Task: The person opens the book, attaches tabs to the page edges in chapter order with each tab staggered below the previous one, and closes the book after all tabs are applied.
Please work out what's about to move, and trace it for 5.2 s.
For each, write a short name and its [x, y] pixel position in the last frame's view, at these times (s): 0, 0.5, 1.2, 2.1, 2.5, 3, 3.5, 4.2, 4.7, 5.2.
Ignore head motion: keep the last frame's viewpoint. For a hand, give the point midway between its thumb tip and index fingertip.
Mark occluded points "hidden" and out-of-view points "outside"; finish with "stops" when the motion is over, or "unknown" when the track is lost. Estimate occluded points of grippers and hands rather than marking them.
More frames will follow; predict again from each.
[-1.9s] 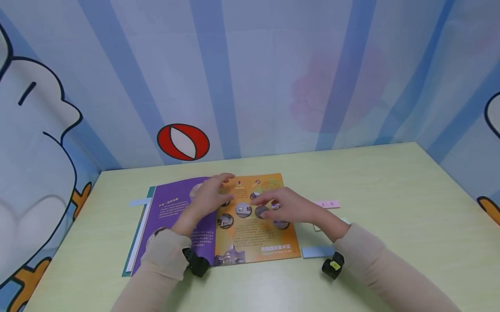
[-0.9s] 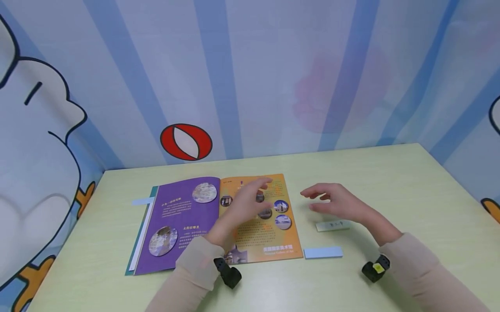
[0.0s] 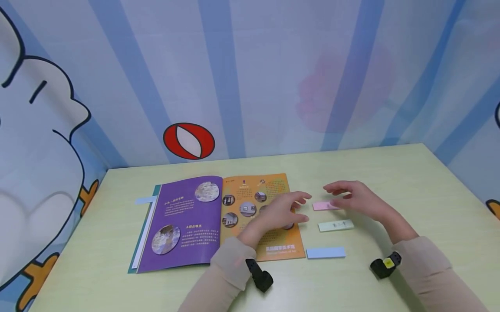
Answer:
pink sticky tab pad: [327, 206] [327, 206] [325, 207] [319, 202] [314, 201] [310, 208] [308, 221] [307, 229] stops
pink tab with handwriting: [327, 205] [327, 205] [325, 206] [319, 201] [314, 200] [310, 207] [308, 221] [307, 228] stops
left hand: [305, 203] [313, 201] [317, 202] [312, 200] [307, 198] [303, 206] [299, 219] [298, 225] stops
right hand: [321, 192] [323, 196] [319, 203] [314, 199] [309, 199] [305, 206] [302, 219] [301, 226] [301, 224] [306, 219]

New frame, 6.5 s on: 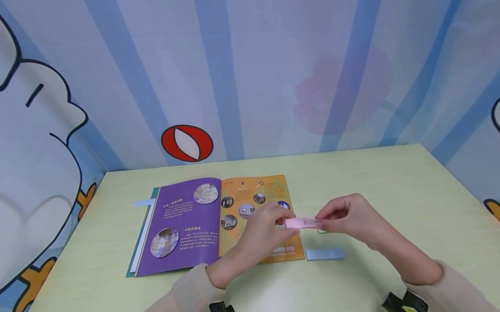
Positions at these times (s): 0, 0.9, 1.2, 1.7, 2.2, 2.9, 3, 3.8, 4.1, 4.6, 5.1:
pink sticky tab pad: [302, 224] [300, 222] [300, 222] [301, 222] [310, 229] [327, 266] [324, 268] [320, 276] stops
pink tab with handwriting: [303, 223] [302, 224] [302, 224] [303, 227] [307, 209] [302, 195] [301, 195] [303, 191] [304, 195] [300, 200] [299, 202]
left hand: [294, 219] [292, 218] [292, 218] [291, 219] [299, 226] [315, 258] [312, 262] [303, 257] [292, 231] [281, 211] [286, 212]
right hand: [310, 217] [306, 227] [305, 229] [306, 227] [318, 203] [313, 193] [312, 192] [311, 186] [310, 187] [304, 190] [303, 192]

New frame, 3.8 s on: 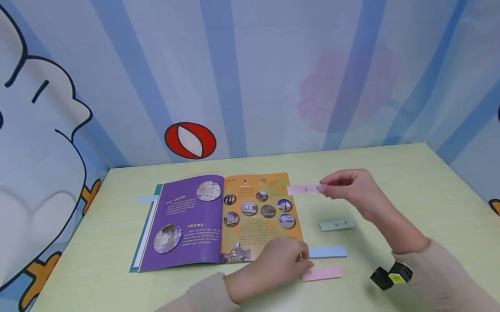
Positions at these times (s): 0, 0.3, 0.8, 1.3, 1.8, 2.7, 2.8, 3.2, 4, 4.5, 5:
pink tab with handwriting: [305, 189] [306, 194] [302, 199] stops
left hand: [305, 255] [294, 229] [283, 209] [288, 210] [291, 212] [292, 208] [291, 209] [290, 209] [289, 202] [289, 207] [290, 207]
right hand: [314, 184] [312, 186] [307, 188] [306, 190] stops

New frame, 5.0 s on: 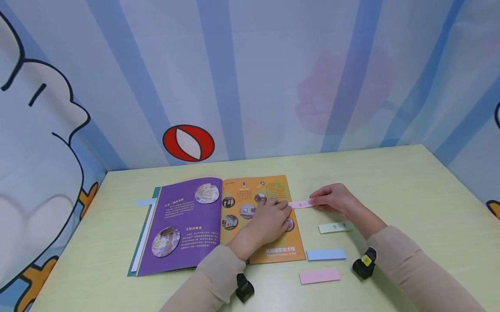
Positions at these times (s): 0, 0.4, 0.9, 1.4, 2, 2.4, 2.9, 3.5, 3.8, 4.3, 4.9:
left hand: [289, 209] [292, 208] [288, 207] [289, 214] [278, 217] [263, 228] [255, 241] stops
right hand: [304, 195] [305, 195] [305, 195] [305, 195] [310, 193] [308, 200] [299, 211] [296, 213] [296, 214] [294, 214] [291, 214]

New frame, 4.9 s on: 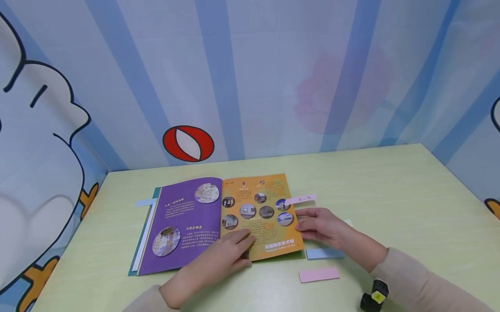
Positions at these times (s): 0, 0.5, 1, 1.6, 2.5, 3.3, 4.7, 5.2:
left hand: [254, 242] [259, 241] [277, 235] [281, 209] [268, 209] [228, 213] [161, 229] [153, 233]
right hand: [291, 214] [290, 210] [287, 210] [279, 205] [266, 210] [245, 227] [222, 258] [223, 270]

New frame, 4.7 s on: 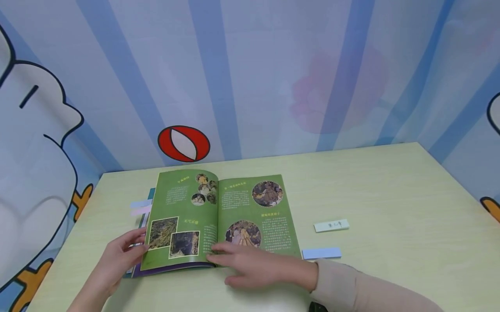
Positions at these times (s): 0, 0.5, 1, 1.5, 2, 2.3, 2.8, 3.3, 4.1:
left hand: [156, 231] [149, 234] [151, 234] [171, 222] [198, 217] [209, 220] [223, 225] [240, 235] [253, 249]
right hand: [218, 259] [218, 272] [217, 275] [222, 260] [240, 231] [258, 217] [281, 211] [290, 214] [289, 216]

